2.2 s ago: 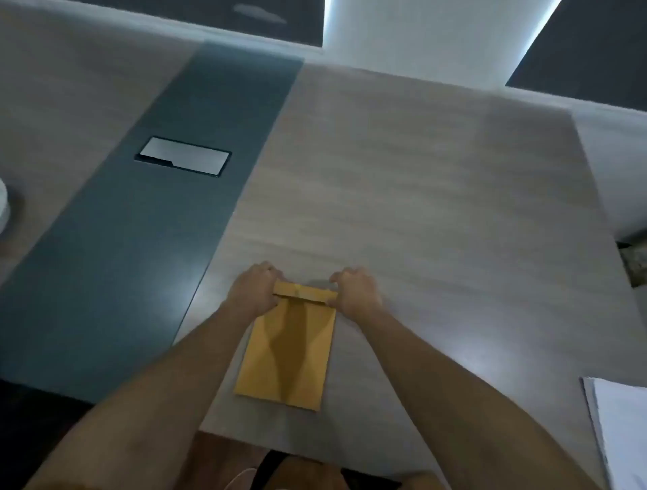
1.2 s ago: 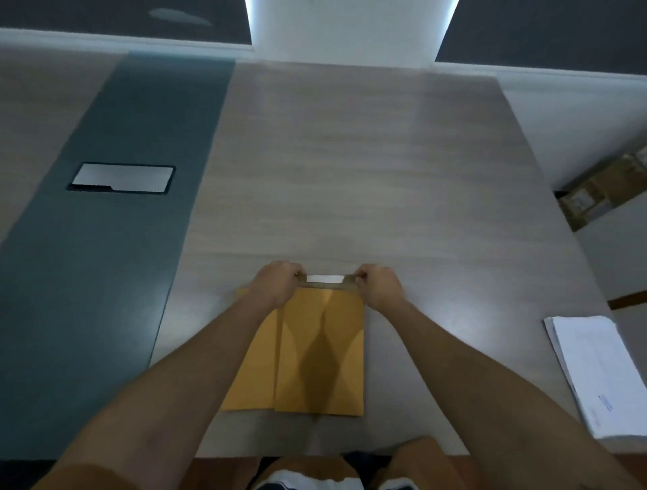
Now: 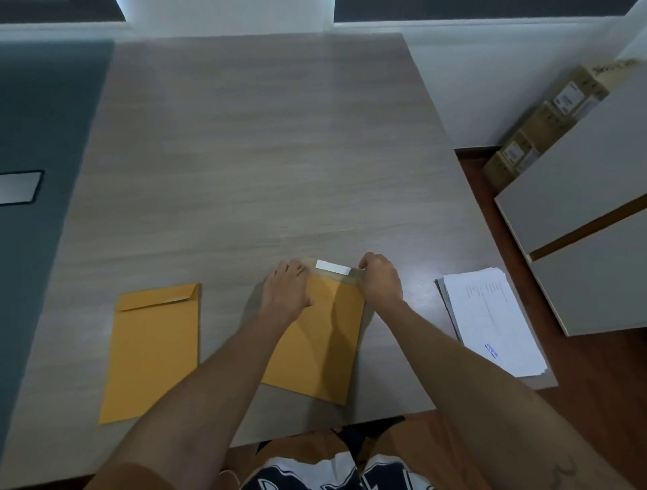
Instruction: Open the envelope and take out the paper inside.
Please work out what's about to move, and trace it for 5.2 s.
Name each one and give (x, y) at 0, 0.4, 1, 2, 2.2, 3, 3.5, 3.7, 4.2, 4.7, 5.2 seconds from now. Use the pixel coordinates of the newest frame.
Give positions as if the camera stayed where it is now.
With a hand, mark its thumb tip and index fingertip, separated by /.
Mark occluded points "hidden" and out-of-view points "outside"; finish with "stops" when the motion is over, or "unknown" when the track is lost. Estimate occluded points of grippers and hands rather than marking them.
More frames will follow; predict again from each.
printed white sheets with stamps: (492, 320) (492, 320) (492, 320) (468, 318) (468, 318) (469, 318) (472, 317) (473, 317) (462, 282) (374, 260) (331, 257)
left hand: (315, 295)/(305, 269) (316, 291)/(306, 263) (335, 289)/(334, 266) (476, 317)/(460, 312) (476, 314)/(458, 308) (476, 312)/(459, 300) (466, 304)/(463, 304) (467, 301)/(465, 302) (448, 280)/(445, 273) (347, 264)/(348, 261) (289, 280)/(282, 270)
right hand: (366, 274)/(363, 267) (348, 294)/(357, 274) (377, 281)/(381, 269) (495, 318)/(522, 307) (495, 318)/(521, 306) (493, 317)/(521, 306) (494, 317)/(521, 307) (497, 317)/(521, 308) (514, 295)/(537, 292) (421, 271)/(439, 266) (368, 270)/(370, 261)

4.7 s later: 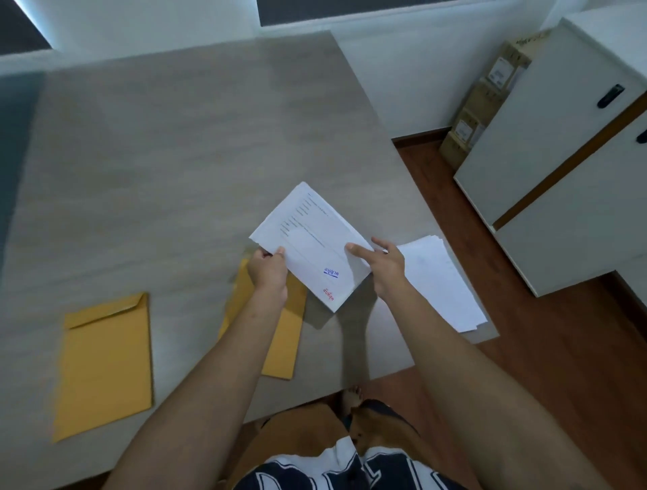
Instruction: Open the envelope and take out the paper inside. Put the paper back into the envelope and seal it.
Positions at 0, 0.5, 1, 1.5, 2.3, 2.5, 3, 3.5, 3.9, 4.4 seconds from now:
yellow envelope: (273, 318) (273, 318) (273, 318) (273, 318) (256, 317) (246, 321) (240, 319) (238, 312) (232, 307) (244, 305)
printed white sheets with stamps: (314, 245) (258, 249) (256, 274) (267, 273) (323, 225) (306, 228) (296, 245) (293, 254) (300, 264) (299, 275)
left hand: (282, 251)/(281, 247) (227, 274)/(218, 265) (237, 290)/(230, 275) (245, 289)/(238, 273) (261, 294)/(259, 258) (256, 300)/(258, 262) (255, 299)/(257, 264) (261, 301)/(255, 250) (281, 322)/(256, 251) (289, 329)/(268, 252)
right hand: (347, 245)/(370, 239) (299, 252)/(301, 244) (293, 263)/(296, 252) (293, 278)/(302, 270) (347, 233)/(351, 224) (330, 234)/(335, 223) (320, 246)/(321, 237) (309, 257)/(311, 249) (316, 257)/(318, 254) (301, 275)/(305, 273)

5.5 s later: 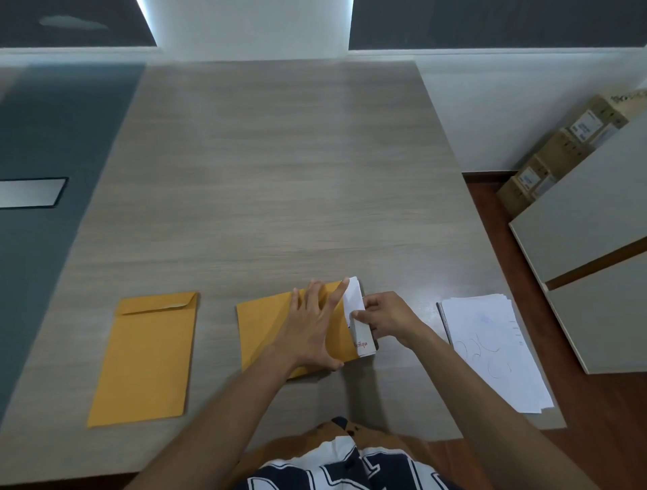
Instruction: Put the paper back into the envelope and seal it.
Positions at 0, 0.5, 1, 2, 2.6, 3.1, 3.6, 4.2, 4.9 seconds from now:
yellow envelope: (305, 328) (304, 329) (305, 331) (293, 336) (292, 336) (291, 336) (293, 335) (295, 342) (310, 349)
printed white sheets with stamps: (358, 317) (354, 317) (346, 311) hidden hidden hidden hidden hidden hidden
white adhesive backing strip: hidden hidden hidden (348, 316) (349, 316) (350, 317) (349, 307) (397, 277) (396, 276)
left hand: (347, 362)/(342, 277) (347, 364)/(341, 277) (346, 366)/(342, 278) (338, 366)/(326, 297) (338, 350)/(323, 292) (338, 350)/(324, 293) (338, 350)/(324, 292) (322, 308)/(299, 281) (306, 325)/(285, 286)
right hand: (352, 311)/(353, 309) (346, 316)/(348, 300) (342, 314)/(343, 314) (355, 314)/(351, 313) (349, 316)/(340, 293) (347, 316)/(340, 297) (358, 291)/(356, 289) (413, 278)/(420, 269) (342, 312)/(333, 284)

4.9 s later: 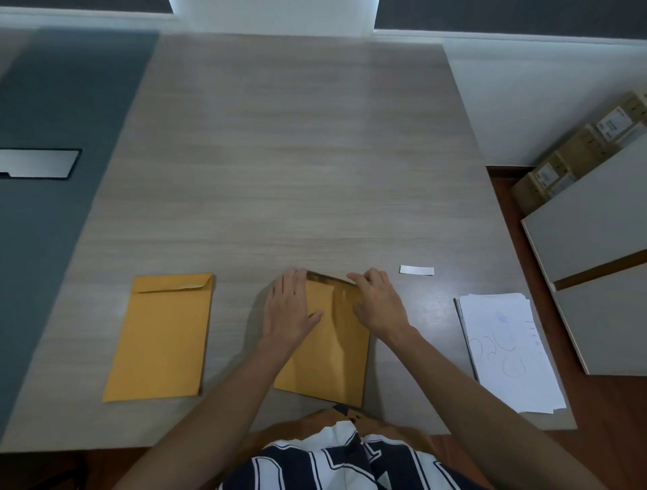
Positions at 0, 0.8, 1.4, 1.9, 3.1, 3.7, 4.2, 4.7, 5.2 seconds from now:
yellow envelope: (326, 337) (325, 338) (328, 338) (327, 337) (328, 336) (329, 338) (328, 342) (348, 328) (361, 257)
left hand: (322, 313)/(302, 273) (311, 309)/(316, 278) (329, 302)/(321, 276) (329, 312)/(327, 282) (310, 311)/(312, 280) (323, 289)/(316, 277) (318, 296)/(308, 285) (328, 279)/(325, 272) (333, 219)/(328, 208)
right hand: (360, 303)/(352, 274) (346, 313)/(336, 284) (376, 319)/(364, 289) (373, 320)/(364, 289) (373, 325)/(361, 304) (361, 297)/(366, 284) (354, 300)/(362, 288) (371, 284)/(383, 278) (384, 214)/(394, 207)

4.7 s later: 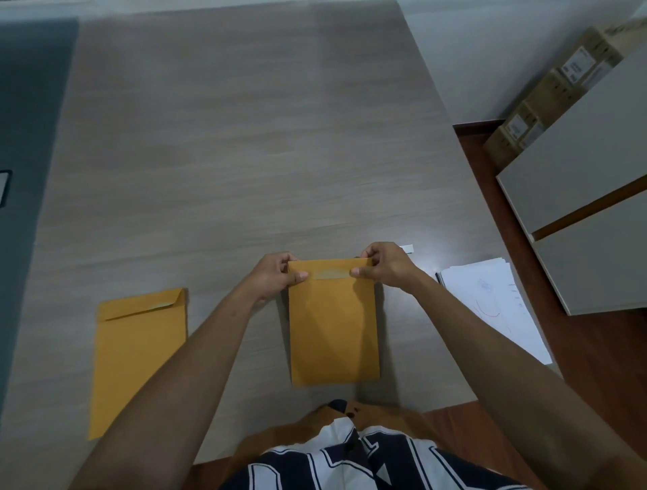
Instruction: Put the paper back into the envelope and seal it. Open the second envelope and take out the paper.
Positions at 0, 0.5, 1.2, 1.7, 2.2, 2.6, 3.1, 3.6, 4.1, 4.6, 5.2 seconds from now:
yellow envelope: (334, 321) (337, 245) (336, 209) stops
yellow envelope: (139, 356) (139, 356) (139, 356) (139, 356) (139, 356) (157, 353) (169, 347) (173, 347) (246, 342) (300, 355) (301, 357)
white adhesive backing strip: hidden hidden hidden hidden hidden hidden hidden (134, 297) (236, 276) (305, 288) (299, 287)
left hand: (305, 275)/(301, 269) (303, 209)/(296, 198) (308, 187)/(307, 167) (328, 203)/(309, 176) (276, 241)/(255, 223) (168, 323)/(135, 313) (149, 369)/(88, 357) (149, 364)/(95, 349) (224, 343)/(197, 306) (296, 330)/(275, 297) (298, 332)/(282, 289)
right hand: (351, 273)/(362, 264) (355, 197)/(365, 188) (353, 175)/(351, 166) (348, 179)/(350, 172) (297, 222)/(300, 215) (204, 301)/(208, 279) (177, 304)/(163, 287) (174, 287)/(174, 289) (270, 278)/(268, 273) (336, 297)/(340, 289) (292, 290)/(287, 271)

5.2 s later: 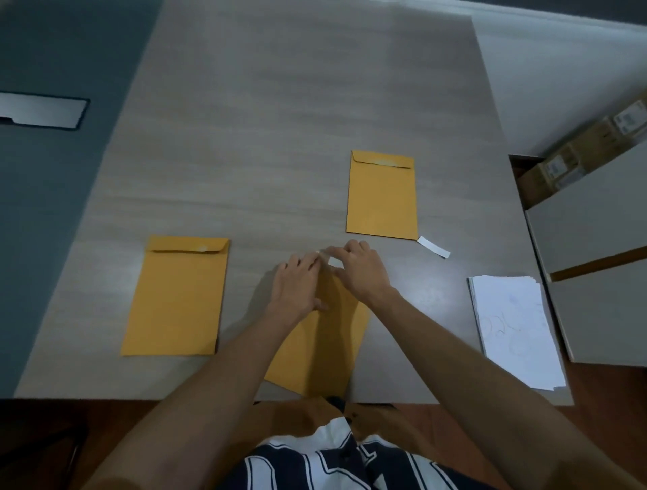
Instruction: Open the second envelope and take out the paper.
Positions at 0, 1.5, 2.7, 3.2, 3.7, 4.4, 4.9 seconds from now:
yellow envelope: (322, 328) (325, 325) (317, 312) stops
white sheets with red scribbles: (515, 330) (515, 330) (515, 330) (522, 329) (524, 330) (529, 328) (461, 262)
white adhesive backing strip: (335, 262) (350, 256) (446, 247) (446, 247) (446, 247) (446, 247) hidden
left hand: (328, 302)/(320, 259) (331, 302)/(319, 258) (426, 307)/(424, 280) (505, 329)/(470, 319) (500, 317)/(485, 311) (496, 302)/(497, 307) (417, 259)/(422, 255)
right hand: (331, 262)/(329, 244) (356, 240)/(356, 241) (512, 296)/(519, 290) (524, 328)/(550, 321) (523, 327)/(549, 320) (548, 321)/(557, 321) (510, 269)/(526, 271)

